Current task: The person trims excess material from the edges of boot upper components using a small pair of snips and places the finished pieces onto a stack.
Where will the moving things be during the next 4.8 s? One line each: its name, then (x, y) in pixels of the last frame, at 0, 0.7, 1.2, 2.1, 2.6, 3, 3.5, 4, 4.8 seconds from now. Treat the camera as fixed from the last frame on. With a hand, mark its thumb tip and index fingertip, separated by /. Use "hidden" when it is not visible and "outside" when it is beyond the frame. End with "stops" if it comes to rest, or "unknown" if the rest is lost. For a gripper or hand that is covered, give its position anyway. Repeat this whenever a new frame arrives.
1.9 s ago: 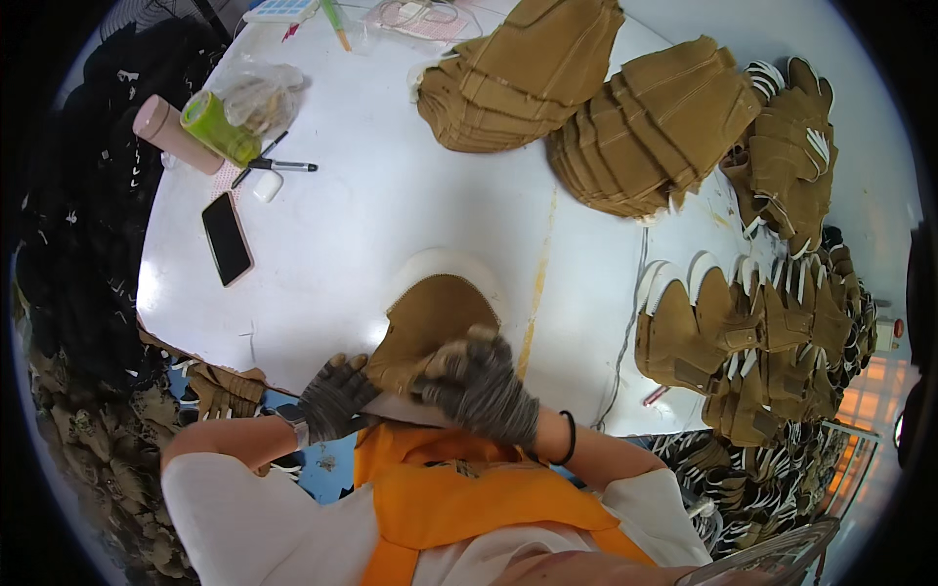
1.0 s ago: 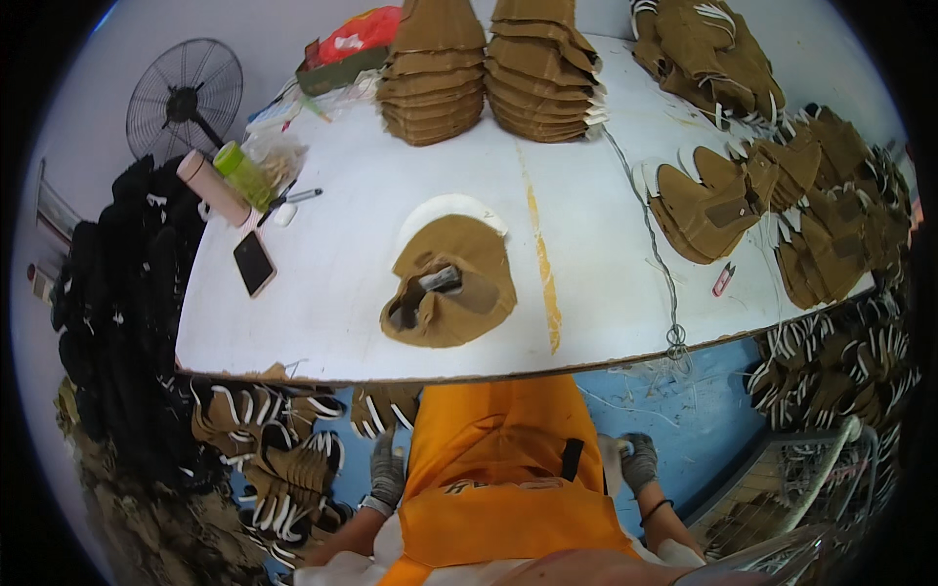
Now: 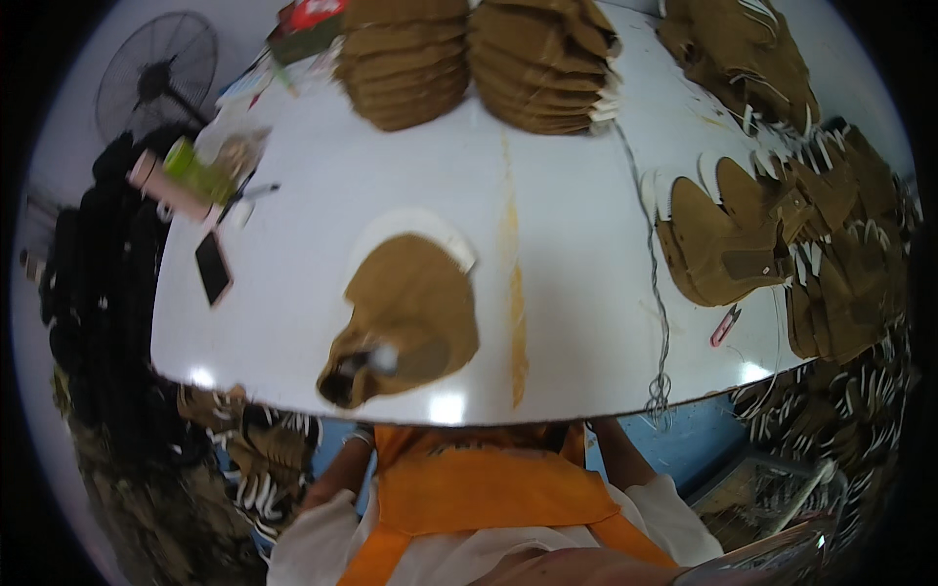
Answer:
brown boot upper with white toe edge: (407, 311) (408, 304) (420, 320) (430, 335) (380, 297) (400, 312) (434, 325) (438, 327) (450, 324)
small pink thread snips: (725, 325) (725, 325) (725, 325) (725, 325) (729, 323) (732, 321) (571, 345) (534, 319) (558, 315)
left hand: (387, 411)/(376, 398) (340, 394)/(343, 362) (333, 356)/(391, 320) (395, 404)/(408, 344) (388, 375)/(377, 334) (338, 350)/(362, 319) (371, 344)/(403, 321) (378, 348)/(410, 325) (390, 343)/(421, 323)
right hand: (585, 399)/(589, 388) (378, 382)/(378, 326) (412, 389)/(439, 270) (537, 324)/(552, 306) (699, 314)/(699, 303) (725, 324)/(738, 322) (560, 353)/(566, 315) (542, 328)/(537, 295) (550, 335)/(551, 313)

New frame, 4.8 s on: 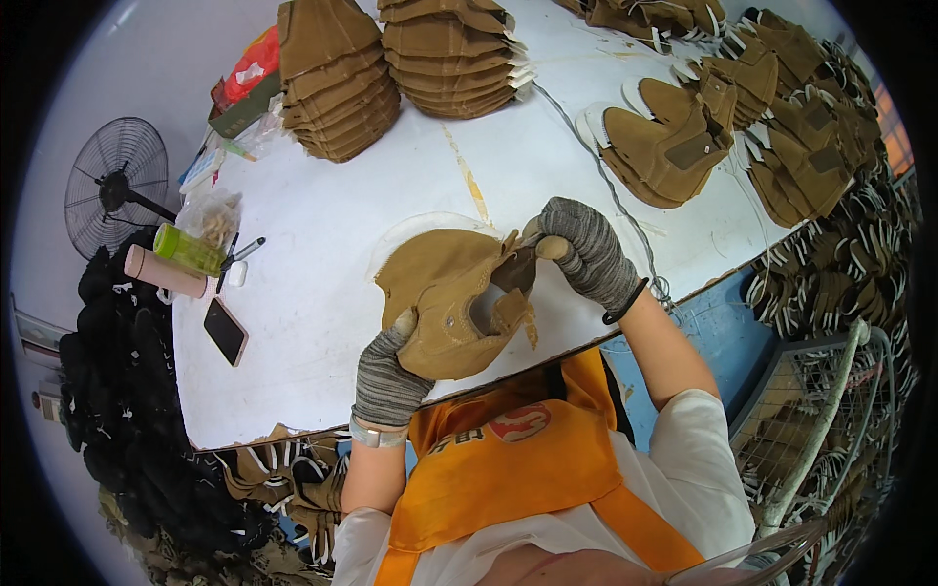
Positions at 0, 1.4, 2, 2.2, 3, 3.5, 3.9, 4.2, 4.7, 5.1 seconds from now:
brown boot upper with white toe edge: (451, 297) (443, 279) (397, 245) (409, 253) (417, 257) (421, 266) (425, 269) (428, 267) (430, 263) (422, 271)
small pink thread snips: (533, 240) (564, 222) (583, 242) (542, 251) (472, 322) (479, 320) (486, 320) (472, 324) (488, 309) (501, 297)
left hand: (401, 316)/(424, 297) (413, 305)/(426, 274) (399, 306)/(394, 268) (388, 295)/(389, 264) (413, 331)/(401, 324) (439, 356)/(436, 343) (439, 334)/(441, 329) (459, 340)/(452, 333) (454, 331)/(452, 327) (474, 344)/(471, 337)
right hand: (531, 254)/(528, 242) (527, 230)/(535, 219) (544, 247)/(538, 266) (519, 244)/(515, 270) (445, 324)/(434, 315) (441, 327)/(436, 319) (461, 332)/(469, 307) (470, 338)/(475, 309) (509, 294)/(510, 273) (466, 317)/(467, 296)

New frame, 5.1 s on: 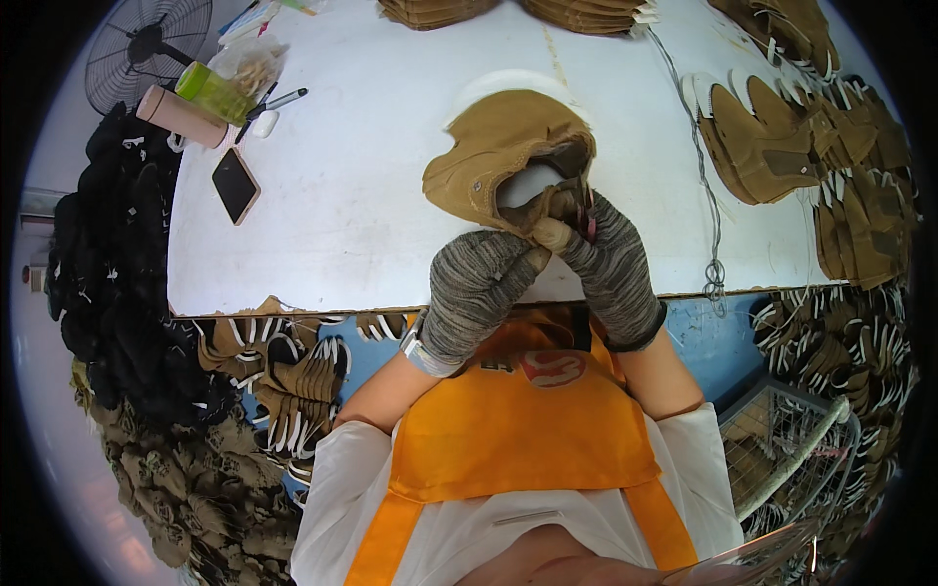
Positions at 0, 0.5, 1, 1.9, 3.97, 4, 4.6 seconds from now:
brown boot upper with white toe edge: (507, 158) (504, 179) (492, 151) (502, 165) (481, 149) stops
small pink thread snips: (588, 217) (637, 167) (649, 168) (670, 170) (537, 204) stops
left hand: (540, 258)/(536, 250) (388, 184)/(465, 165) (414, 164)/(476, 141) (514, 207)/(512, 175) (460, 195)/(494, 183) (460, 195)/(497, 185) (485, 198)/(502, 186)
right hand: (547, 225)/(546, 203) (613, 172)/(591, 174) (598, 189)/(607, 161) (619, 166)/(631, 145) (543, 225)/(550, 186) (543, 227)/(548, 189) (534, 227)/(540, 191)

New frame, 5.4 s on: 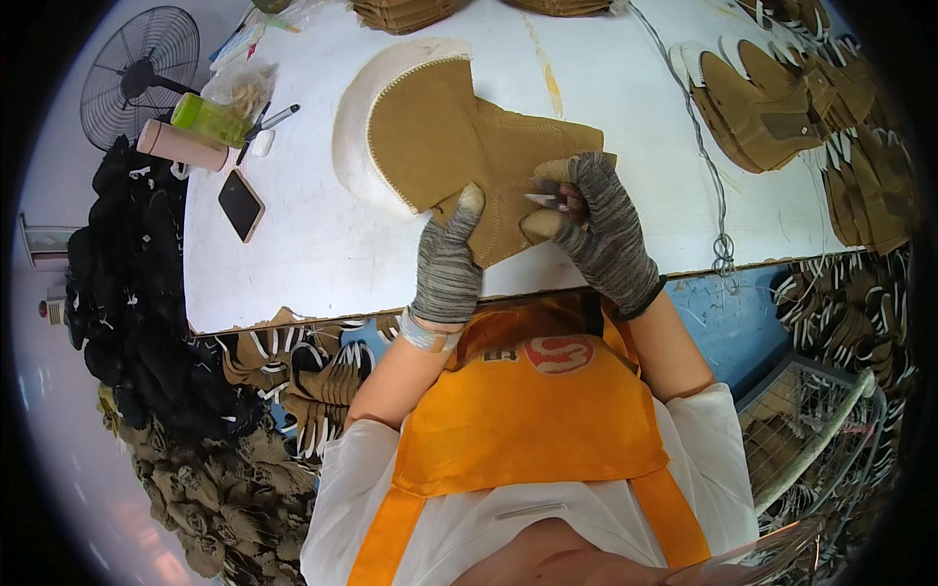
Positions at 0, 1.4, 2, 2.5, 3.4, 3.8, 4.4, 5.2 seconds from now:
brown boot upper with white toe edge: (462, 149) (450, 154) (400, 168) (423, 181) (425, 184) (430, 165) (432, 165) (428, 156)
small pink thread snips: (551, 196) (637, 186) (584, 165) (561, 150) (555, 168) (526, 161) (538, 168) hidden
left hand: (470, 190)/(497, 176) (470, 207)/(460, 176) (373, 230)/(371, 187) (356, 204)/(381, 167) (345, 203)/(372, 176) (353, 227)/(323, 180) (384, 195)/(380, 177) (429, 209)/(405, 195)
right hand: (530, 218)/(536, 192) (607, 191)/(598, 170) (550, 171)/(543, 143) (513, 161)/(520, 171) (528, 169)/(530, 199) (500, 157)/(509, 138) (507, 178)/(504, 169) (462, 218)/(441, 203)

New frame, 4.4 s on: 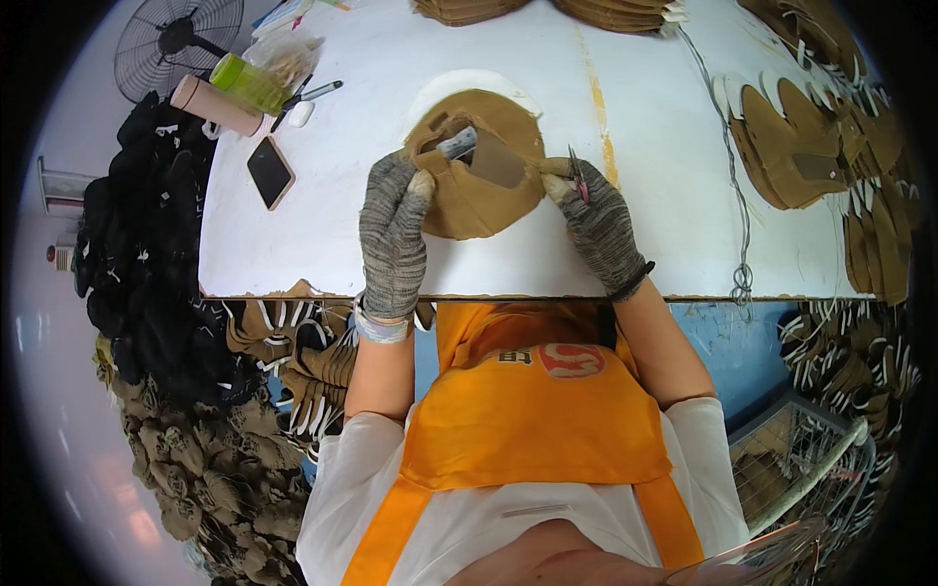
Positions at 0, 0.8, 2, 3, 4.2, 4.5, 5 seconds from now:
small pink thread snips: (577, 176) hidden hidden hidden (728, 222) (738, 212) (730, 228)
brown boot upper with white toe edge: hidden hidden outside outside (677, 159) (696, 187) (700, 178)
left hand: (427, 181)/(424, 163) (467, 201)/(447, 183) unknown
right hand: (547, 182)/(543, 172) (500, 214)/(482, 196) (580, 185)/(586, 184) (636, 175)/(643, 172) (709, 207)/(721, 185) (720, 195)/(729, 180) (705, 207)/(715, 194)

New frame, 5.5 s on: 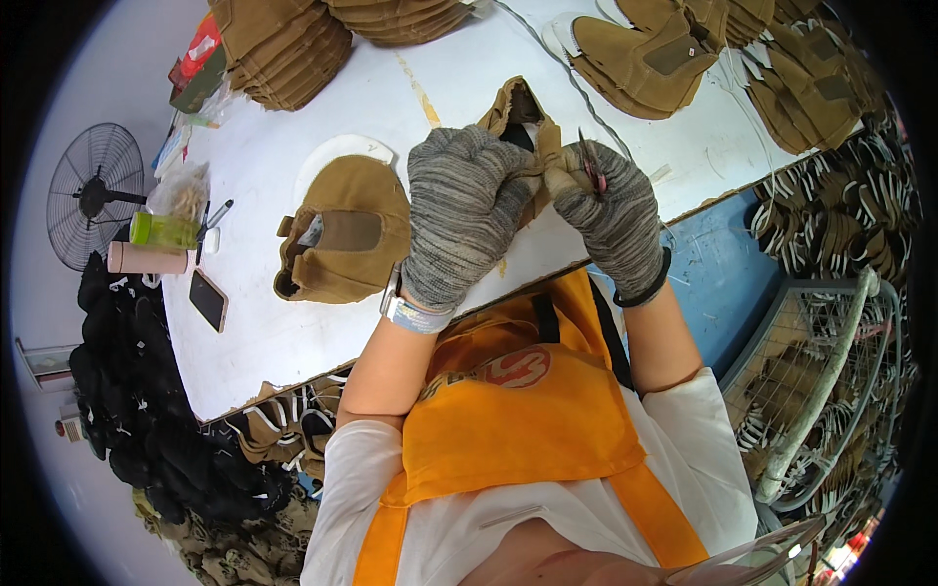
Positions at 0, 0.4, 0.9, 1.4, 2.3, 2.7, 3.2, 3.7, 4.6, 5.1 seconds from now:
small pink thread snips: (592, 164) (554, 157) (492, 150) (492, 152) (478, 156) (476, 157) (501, 169) (495, 166) (564, 144) (517, 183)
brown boot upper with white toe edge: (525, 146) (501, 157) (486, 168) (482, 170) (474, 187) (473, 188) (475, 188) (480, 188) (493, 191) (483, 173)
left hand: (525, 184)/(526, 164) (476, 157)/(454, 136) (450, 163)/(448, 147) (458, 174)/(450, 155) (447, 175)/(443, 161) (448, 179)/(445, 165) (456, 177)/(444, 162) (456, 184)/(445, 170) (457, 188)/(445, 170) (477, 199)/(466, 183)
right hand: (544, 189)/(550, 173) (547, 154)/(539, 132) (499, 176)/(504, 115) (492, 178)/(502, 121) (482, 179)/(486, 129) (483, 183)/(485, 133) (493, 186)/(494, 134) (490, 185)/(486, 127) (536, 156)/(540, 108) (489, 188)/(504, 147)

